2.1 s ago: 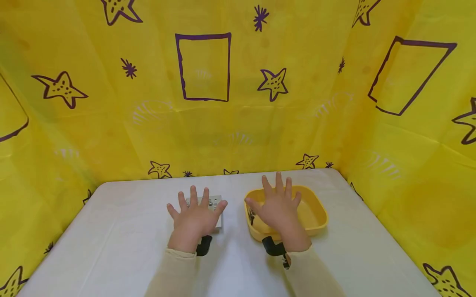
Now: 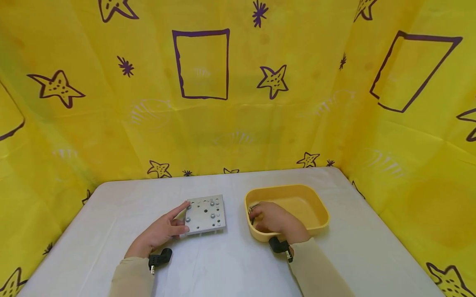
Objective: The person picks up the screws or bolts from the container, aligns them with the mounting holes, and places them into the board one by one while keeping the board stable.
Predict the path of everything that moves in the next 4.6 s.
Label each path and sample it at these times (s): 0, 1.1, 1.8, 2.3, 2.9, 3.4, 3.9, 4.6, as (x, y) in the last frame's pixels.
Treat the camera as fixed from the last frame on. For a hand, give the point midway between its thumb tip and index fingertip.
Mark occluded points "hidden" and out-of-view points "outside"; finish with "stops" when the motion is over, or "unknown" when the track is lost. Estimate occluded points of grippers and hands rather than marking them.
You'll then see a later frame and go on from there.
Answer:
black screw: hidden hidden (255, 195) (221, 200) (200, 219) (197, 226) stops
right hand: (251, 226) (253, 229) (251, 197) (217, 200) (195, 214) (192, 224) (191, 227) (205, 212)

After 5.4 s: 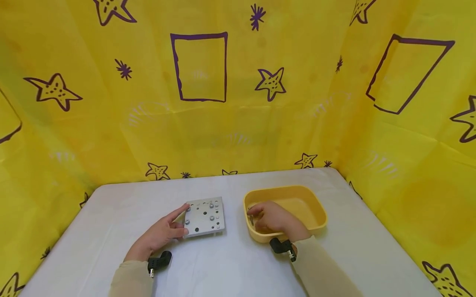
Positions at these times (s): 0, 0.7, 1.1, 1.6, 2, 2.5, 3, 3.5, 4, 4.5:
small silver screw: hidden hidden hidden (258, 212) (243, 202) (217, 210) (213, 223) (212, 225) stops
right hand: (249, 223) (249, 227) (250, 228) (253, 216) (239, 204) (212, 211) (209, 221) (208, 224) (208, 225) (211, 223)

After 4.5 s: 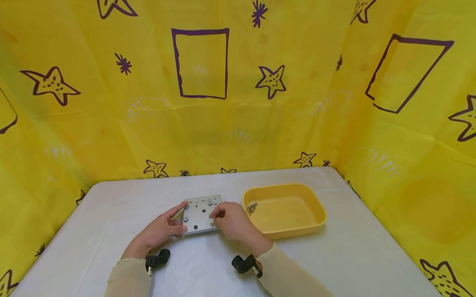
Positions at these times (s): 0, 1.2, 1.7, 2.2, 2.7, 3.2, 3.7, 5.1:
small silver screw: hidden hidden hidden hidden hidden hidden (261, 201) (225, 200)
right hand: (210, 220) (249, 216) (249, 218) (249, 219) (249, 220) (253, 222) (256, 204) (222, 197)

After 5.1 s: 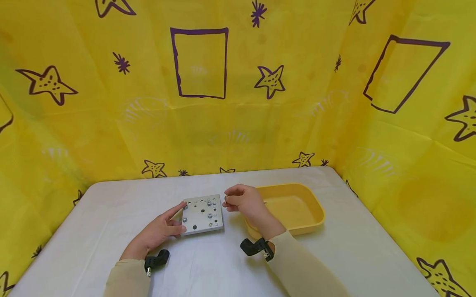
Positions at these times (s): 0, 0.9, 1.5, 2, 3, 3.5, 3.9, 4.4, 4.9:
small silver screw: (225, 200) (216, 217) (216, 218) (216, 220) (216, 224) stops
right hand: (222, 197) (212, 214) (212, 217) (212, 218) (231, 188) (258, 193) (261, 206) stops

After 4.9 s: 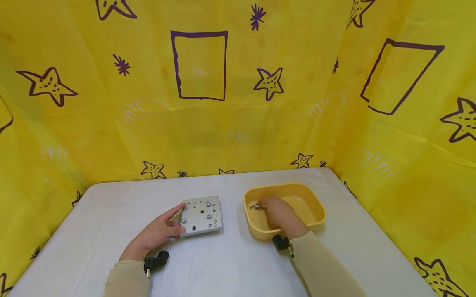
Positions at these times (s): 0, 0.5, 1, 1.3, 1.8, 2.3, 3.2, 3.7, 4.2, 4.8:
small silver screw: hidden (264, 207) (268, 197) (260, 197) (252, 198) (246, 196) (218, 199) (215, 203) stops
right hand: (260, 210) (264, 213) (264, 203) (257, 195) (248, 192) (245, 195) (214, 196) (211, 203) stops

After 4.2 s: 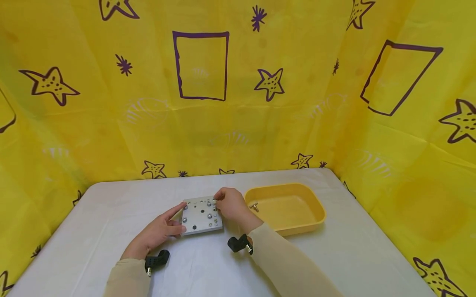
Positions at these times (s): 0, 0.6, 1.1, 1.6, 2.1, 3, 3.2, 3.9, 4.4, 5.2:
thick silver bolt: hidden hidden (254, 207) (254, 207) (257, 208) (262, 185) (250, 182) (210, 199) (203, 208) (202, 209)
right hand: (212, 203) (210, 204) (243, 185) (249, 211) (257, 214) (260, 181) (248, 179) (206, 193) (198, 205) (198, 209)

